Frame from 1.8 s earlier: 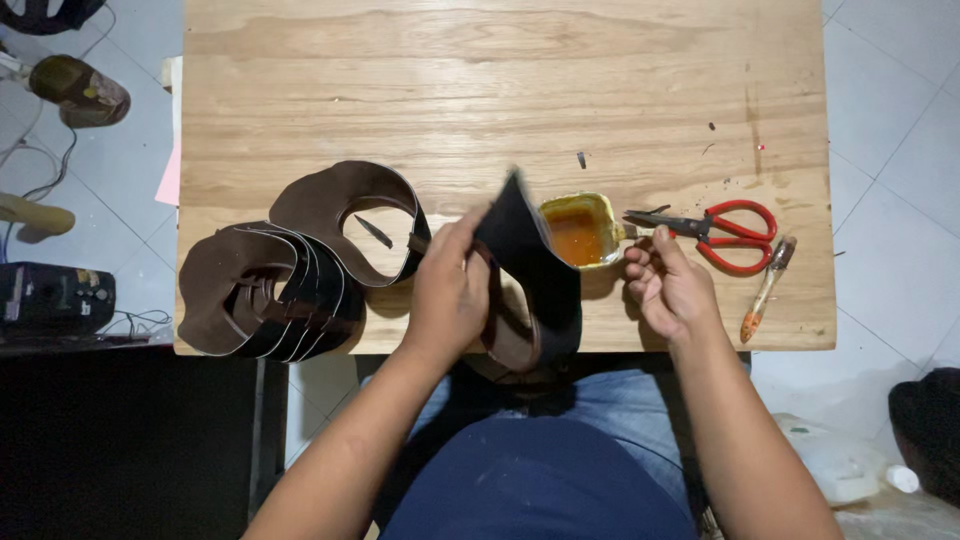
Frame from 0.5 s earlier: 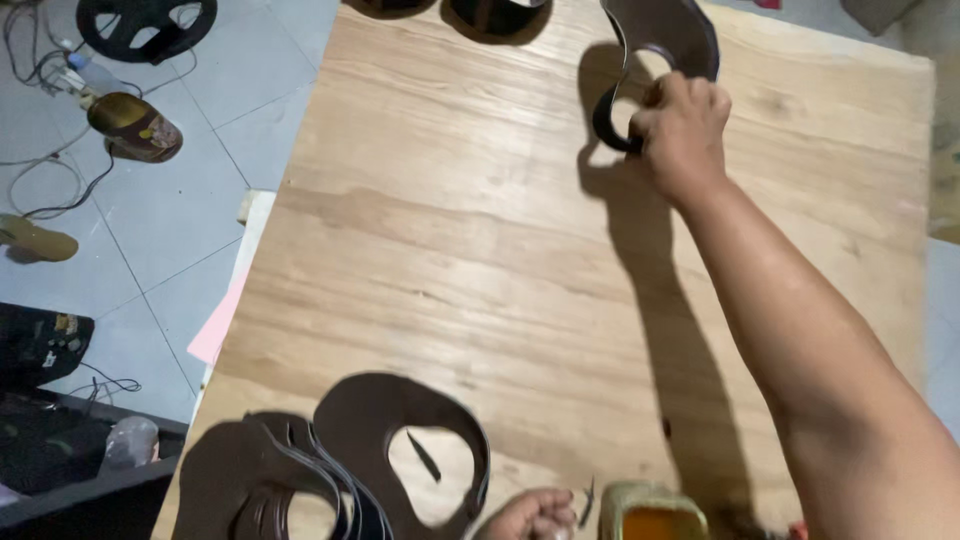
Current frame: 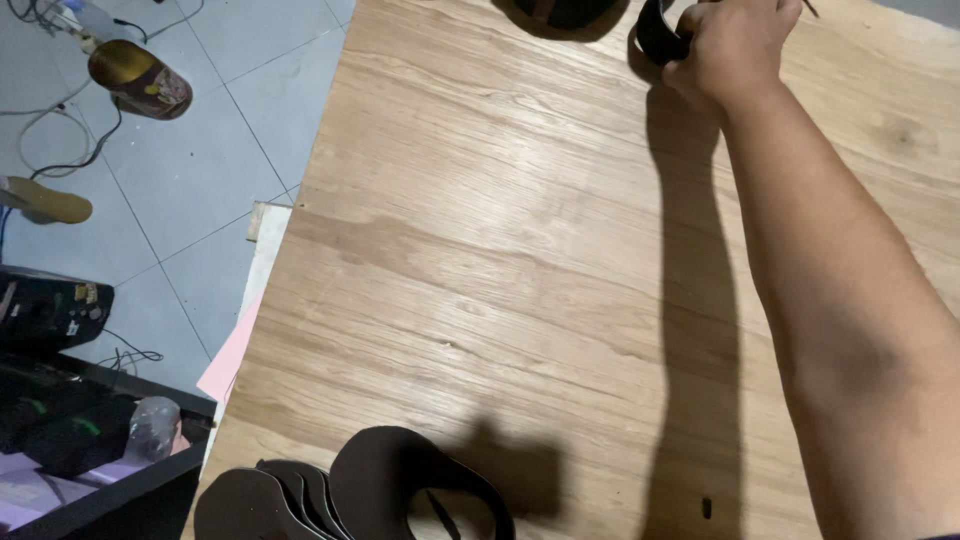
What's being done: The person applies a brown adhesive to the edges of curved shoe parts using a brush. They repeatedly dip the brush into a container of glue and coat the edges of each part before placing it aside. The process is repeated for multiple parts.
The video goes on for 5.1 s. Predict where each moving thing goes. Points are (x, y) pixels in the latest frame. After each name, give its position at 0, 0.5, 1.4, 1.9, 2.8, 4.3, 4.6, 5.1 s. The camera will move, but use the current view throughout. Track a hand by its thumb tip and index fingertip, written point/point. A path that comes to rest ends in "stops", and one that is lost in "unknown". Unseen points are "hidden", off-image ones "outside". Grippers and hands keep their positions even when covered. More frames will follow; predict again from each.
black and brown shoe upper: (724, 89) (682, 87) hidden hidden hidden hidden hidden hidden
black and brown shoe upper: (413, 483) (413, 483) outside outside outside outside outside outside

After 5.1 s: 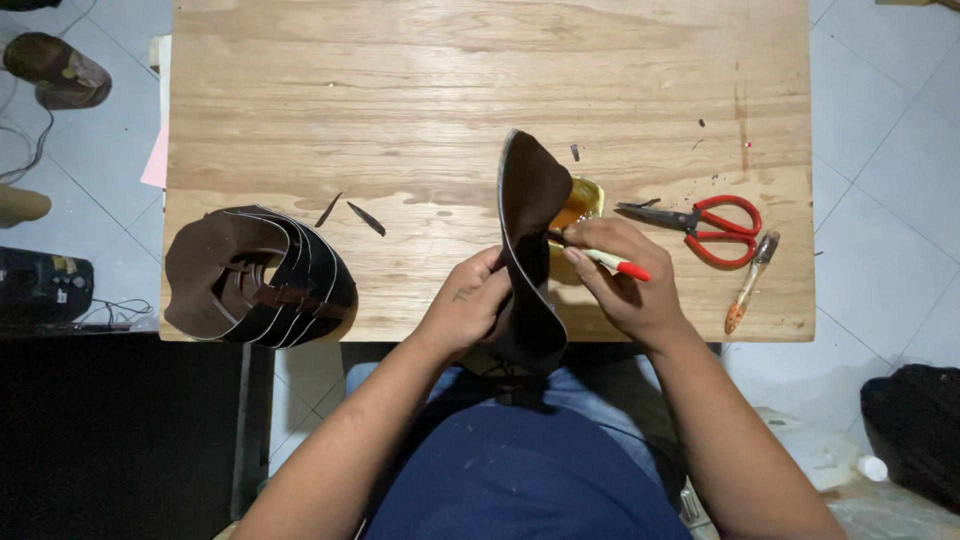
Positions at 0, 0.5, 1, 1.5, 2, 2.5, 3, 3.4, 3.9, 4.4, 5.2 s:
black and brown shoe upper: (530, 252) (494, 265) (524, 291) (476, 283) (465, 276) (471, 285) (445, 278) (477, 291) (463, 308) (495, 311) (469, 279)
cream glue brush with red tip: (600, 256) (612, 257) (599, 265) (580, 285) (581, 293) (589, 273) (599, 261) (598, 261) (580, 280) (574, 206) (621, 231)
left hand: (519, 266)/(534, 267) (508, 265)/(515, 245) (510, 266)/(520, 255) (495, 255)/(501, 234) (496, 268)/(490, 220) (497, 279)/(494, 225) (499, 266)/(501, 228) (502, 278)/(507, 254) (495, 268)/(503, 234) (457, 260)/(449, 227) (529, 249)/(534, 223)
right hand: (570, 258)/(573, 241) (583, 257)/(585, 244) (561, 258)/(562, 238) (554, 291)/(552, 280) (552, 298)/(556, 285) (558, 278)/(559, 272) (572, 263)/(579, 255) (569, 268)/(576, 258) (552, 294)/(558, 283) (562, 211)/(573, 185) (601, 234)/(604, 224)

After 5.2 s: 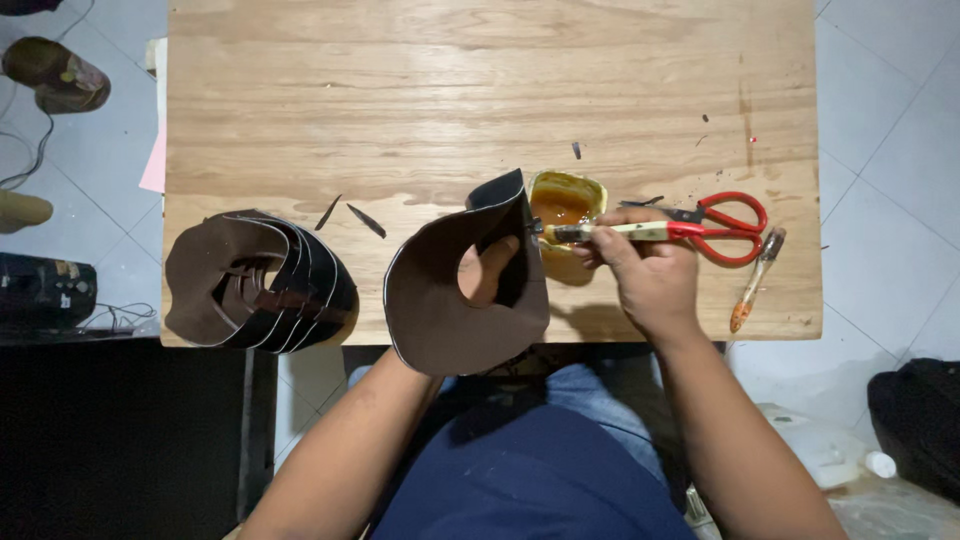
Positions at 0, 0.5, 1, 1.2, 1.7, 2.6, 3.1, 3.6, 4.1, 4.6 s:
black and brown shoe upper: (471, 282) (540, 283) (465, 297) (487, 296) (521, 292) (467, 312) (487, 317) (495, 324) (493, 331) (480, 346)
cream glue brush with red tip: (624, 231) (611, 237) (619, 249) (607, 250) (590, 263) (605, 264) (601, 264) (591, 265) (597, 270) (595, 286)
left hand: (531, 250)/(536, 224) (520, 238)/(525, 220) (508, 241)/(517, 233) (513, 221)/(525, 224) (518, 237)/(516, 216) (506, 249)/(516, 237) (494, 260)/(491, 233) (497, 257)/(490, 222) (493, 267)/(470, 219) (507, 309)/(510, 293)
right hand: (604, 234)/(607, 223) (579, 241)/(583, 230) (593, 253)/(594, 246) (581, 253)/(584, 239) (560, 262)/(561, 243) (581, 267)/(578, 251) (579, 268)/(579, 255) (565, 266)/(566, 252) (569, 272)/(570, 263) (568, 289)/(570, 283)

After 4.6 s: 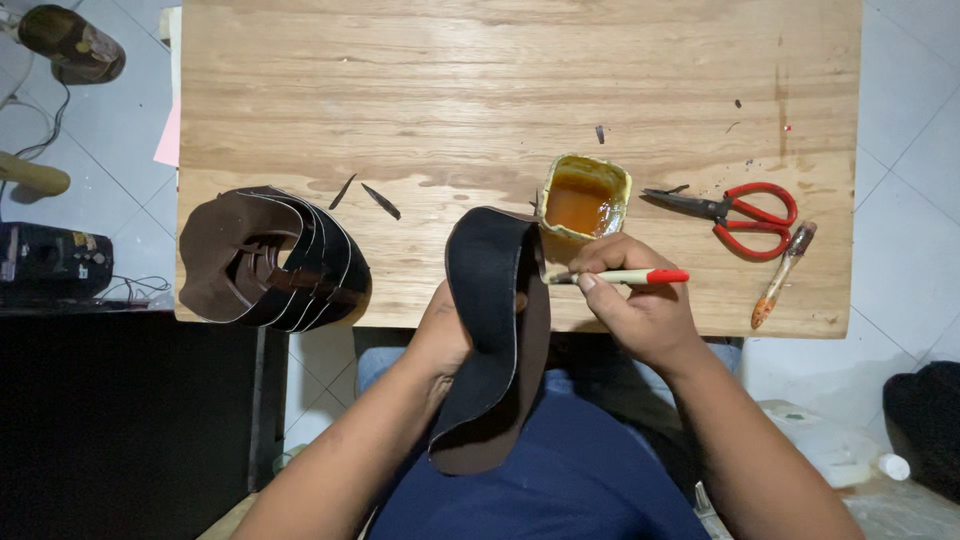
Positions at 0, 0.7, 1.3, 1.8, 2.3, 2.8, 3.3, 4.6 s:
black and brown shoe upper: (494, 333) (505, 318) (488, 304) (496, 301) (515, 302) (506, 292) (478, 290) (483, 245)
cream glue brush with red tip: (615, 276) (601, 267) (620, 268) (609, 273) (616, 233) (620, 196) (660, 239) (640, 247)
left hand: (522, 296)/(525, 281) (521, 279)/(530, 266) (507, 282)/(503, 276) (507, 271)/(513, 264) (513, 295)/(519, 272) (463, 252)/(478, 221) (500, 258)/(500, 232) (525, 231)/(527, 219)
right hand: (586, 279)/(589, 272) (570, 269)/(572, 258) (597, 269)/(590, 251) (586, 275)/(579, 261) (590, 240)/(591, 224) (595, 203)/(603, 189) (631, 242)/(637, 221) (613, 249)/(616, 240)

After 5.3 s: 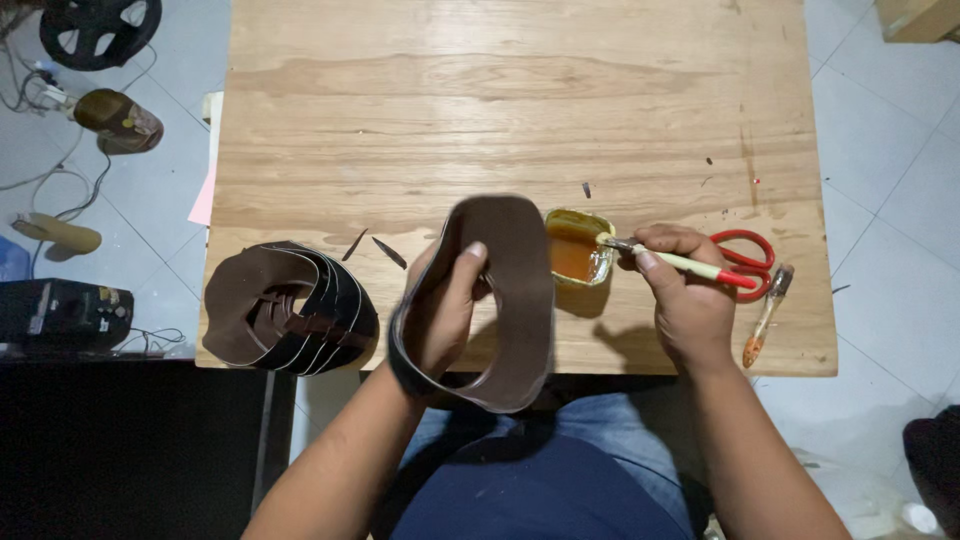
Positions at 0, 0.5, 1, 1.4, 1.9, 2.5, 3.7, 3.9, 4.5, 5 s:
black and brown shoe upper: (480, 305) (493, 338) (484, 342) (493, 386) (493, 376) (494, 364) (497, 360) (486, 361) (461, 360) (491, 342)
cream glue brush with red tip: (677, 261) (626, 262) (630, 273) (635, 263) (633, 258) (620, 255) (620, 252) (607, 254) (628, 261) (629, 246)
left hand: (475, 254)/(492, 247) (526, 309)/(525, 327) (515, 304)/(517, 333) (530, 302)/(541, 267) (527, 299)/(539, 269) (513, 299)/(523, 254) (500, 289)/(518, 253) (497, 293)/(523, 292) (485, 295)/(521, 306) (488, 286)/(445, 218)
right hand: (643, 258)/(651, 245) (596, 268)/(601, 254) (600, 279)/(605, 268) (605, 271)/(613, 258) (607, 264)/(614, 250) (596, 256)/(599, 245) (604, 252)/(605, 242) (593, 255)/(594, 244) (601, 264)/(606, 250) (605, 250)/(611, 240)

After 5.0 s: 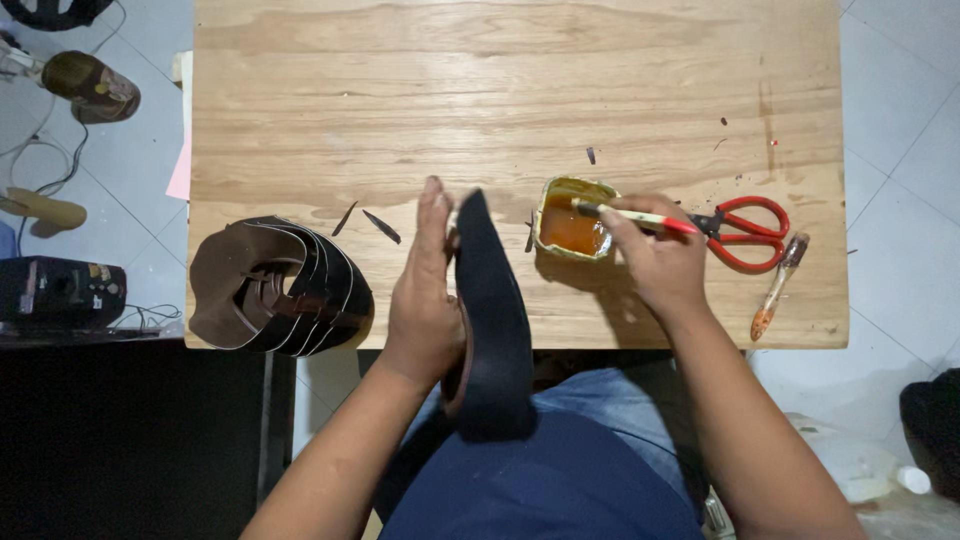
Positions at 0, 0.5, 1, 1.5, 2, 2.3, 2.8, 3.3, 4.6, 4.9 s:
black and brown shoe upper: (489, 322) (447, 283) (491, 319) (501, 326) (495, 315) (497, 310) (502, 298) (483, 290) (501, 347) (492, 321)
cream glue brush with red tip: (634, 216) (628, 235) (644, 227) (641, 224) (650, 233) (646, 243) (649, 247) (647, 270) (662, 255) (630, 264)
left hand: (486, 263)/(437, 190) (445, 237)/(446, 253) (510, 288)/(530, 258) (522, 299)/(546, 241) (515, 291)/(532, 249) (523, 282)/(539, 250) (525, 273)/(545, 237) (499, 252)/(507, 245) (538, 335)/(538, 347) (530, 305)/(529, 321)
right hand: (610, 221)/(615, 210) (608, 238)/(617, 226) (619, 232)/(620, 216) (612, 228)/(613, 214) (625, 236)/(625, 225) (617, 241)/(620, 231) (624, 251)/(629, 240) (626, 268)/(623, 262) (635, 258)/(637, 244) (607, 269)/(608, 252)

